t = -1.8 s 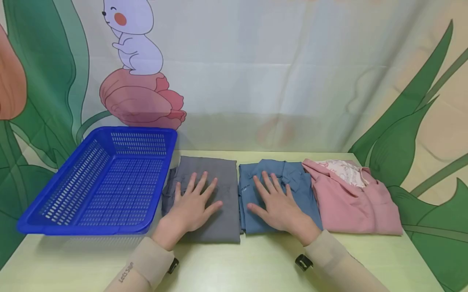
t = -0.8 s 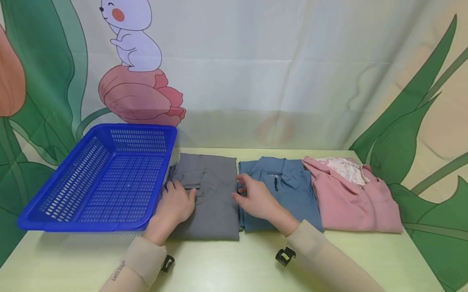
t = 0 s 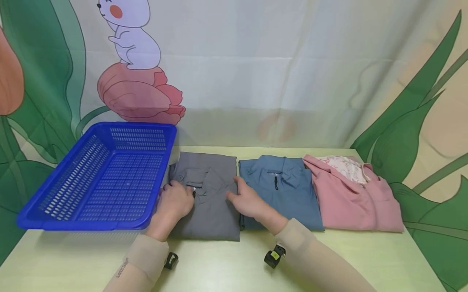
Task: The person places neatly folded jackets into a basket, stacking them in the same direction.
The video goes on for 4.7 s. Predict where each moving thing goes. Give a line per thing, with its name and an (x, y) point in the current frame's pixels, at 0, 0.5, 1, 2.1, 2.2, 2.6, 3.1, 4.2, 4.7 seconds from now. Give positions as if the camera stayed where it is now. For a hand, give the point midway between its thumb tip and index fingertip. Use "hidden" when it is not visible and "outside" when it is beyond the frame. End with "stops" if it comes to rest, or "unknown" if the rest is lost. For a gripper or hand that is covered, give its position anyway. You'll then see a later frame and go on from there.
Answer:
gray folded jacket: (205, 195) (206, 198) (206, 198) (204, 200) (205, 201) (210, 200) (221, 198) (200, 178) (175, 173)
left hand: (181, 181) (180, 177) (180, 175) (177, 180) (179, 181) (186, 183) (196, 182) (176, 160) (156, 155)
right hand: (226, 180) (227, 181) (218, 184) (224, 183) (223, 185) (225, 181) (234, 175) (221, 156) (201, 152)

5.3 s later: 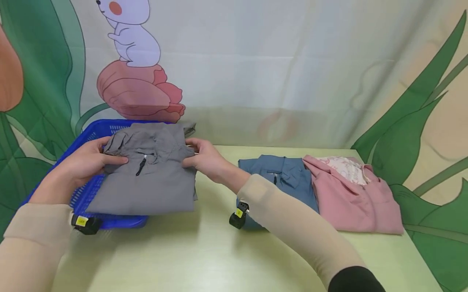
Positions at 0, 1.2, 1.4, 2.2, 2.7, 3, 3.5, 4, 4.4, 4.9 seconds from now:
gray folded jacket: (146, 170) (122, 179) (118, 180) stops
blue folded jacket: (279, 193) (279, 193) (279, 193) (279, 193) (279, 193) (279, 193) (277, 193) (263, 197) (249, 196) (237, 198)
right hand: (183, 151) (173, 157) (182, 161) (239, 169) (265, 170) (275, 174) (275, 179) (264, 181) (255, 181) (248, 179)

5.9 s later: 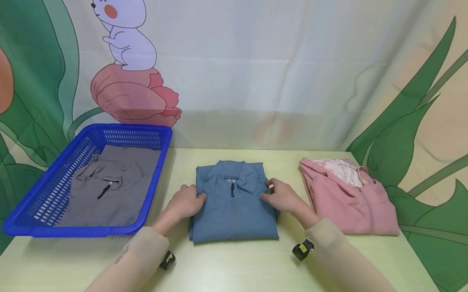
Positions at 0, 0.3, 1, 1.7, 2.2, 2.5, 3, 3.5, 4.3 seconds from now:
blue folded jacket: (233, 201) (234, 200) (234, 199) (235, 199) (235, 197) (232, 195) (225, 189) (203, 184) (166, 181)
left hand: (198, 188) (199, 187) (199, 181) (200, 182) (199, 180) (196, 176) (186, 168) (166, 163) (132, 163)
right hand: (255, 184) (252, 185) (252, 179) (255, 178) (255, 176) (253, 173) (248, 166) (232, 161) (202, 163)

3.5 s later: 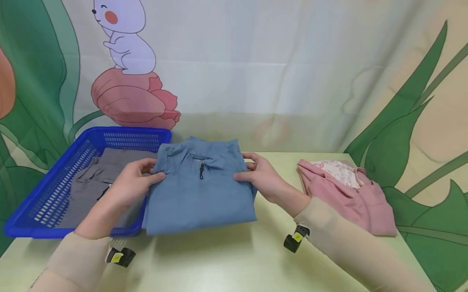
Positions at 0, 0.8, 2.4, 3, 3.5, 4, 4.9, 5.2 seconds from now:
blue folded jacket: (201, 186) (164, 183) hidden hidden (107, 187) stops
left hand: (165, 165) (132, 165) unknown
right hand: (231, 163) (201, 165) (208, 171) (216, 177) (232, 187) (256, 186) (308, 169) (320, 169)

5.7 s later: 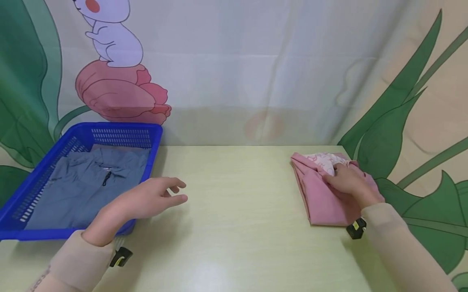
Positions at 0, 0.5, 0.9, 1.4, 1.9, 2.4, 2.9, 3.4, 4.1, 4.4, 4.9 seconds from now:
pink folded hooded jacket: (339, 190) (337, 191) (323, 192) (305, 195) (289, 196) (276, 198) (270, 199) (271, 199) (264, 200) (254, 201) (244, 202)
left hand: (188, 187) (186, 190) (186, 191) (187, 194) (192, 199) (197, 202) (198, 204) (200, 204) (203, 207) (202, 206) (200, 199)
right hand: (312, 167) (311, 169) (299, 169) (287, 170) (276, 172) (267, 176) (267, 172) (286, 172) (277, 174) (271, 175) (273, 175)

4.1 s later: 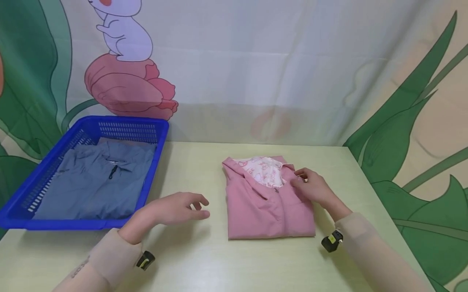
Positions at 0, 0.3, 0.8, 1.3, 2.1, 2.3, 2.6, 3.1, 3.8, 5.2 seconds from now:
pink folded hooded jacket: (268, 199) (258, 199) (247, 201) (247, 201) (244, 195) (243, 194) (244, 194) (246, 195) (247, 195) (217, 180)
left hand: (207, 203) (206, 202) (204, 196) (207, 195) (209, 184) (207, 181) (209, 182) (211, 180) (212, 178) (179, 163)
right hand: (281, 174) (275, 174) (277, 174) (275, 185) (269, 180) (268, 178) (269, 178) (268, 177) (271, 174) (244, 158)

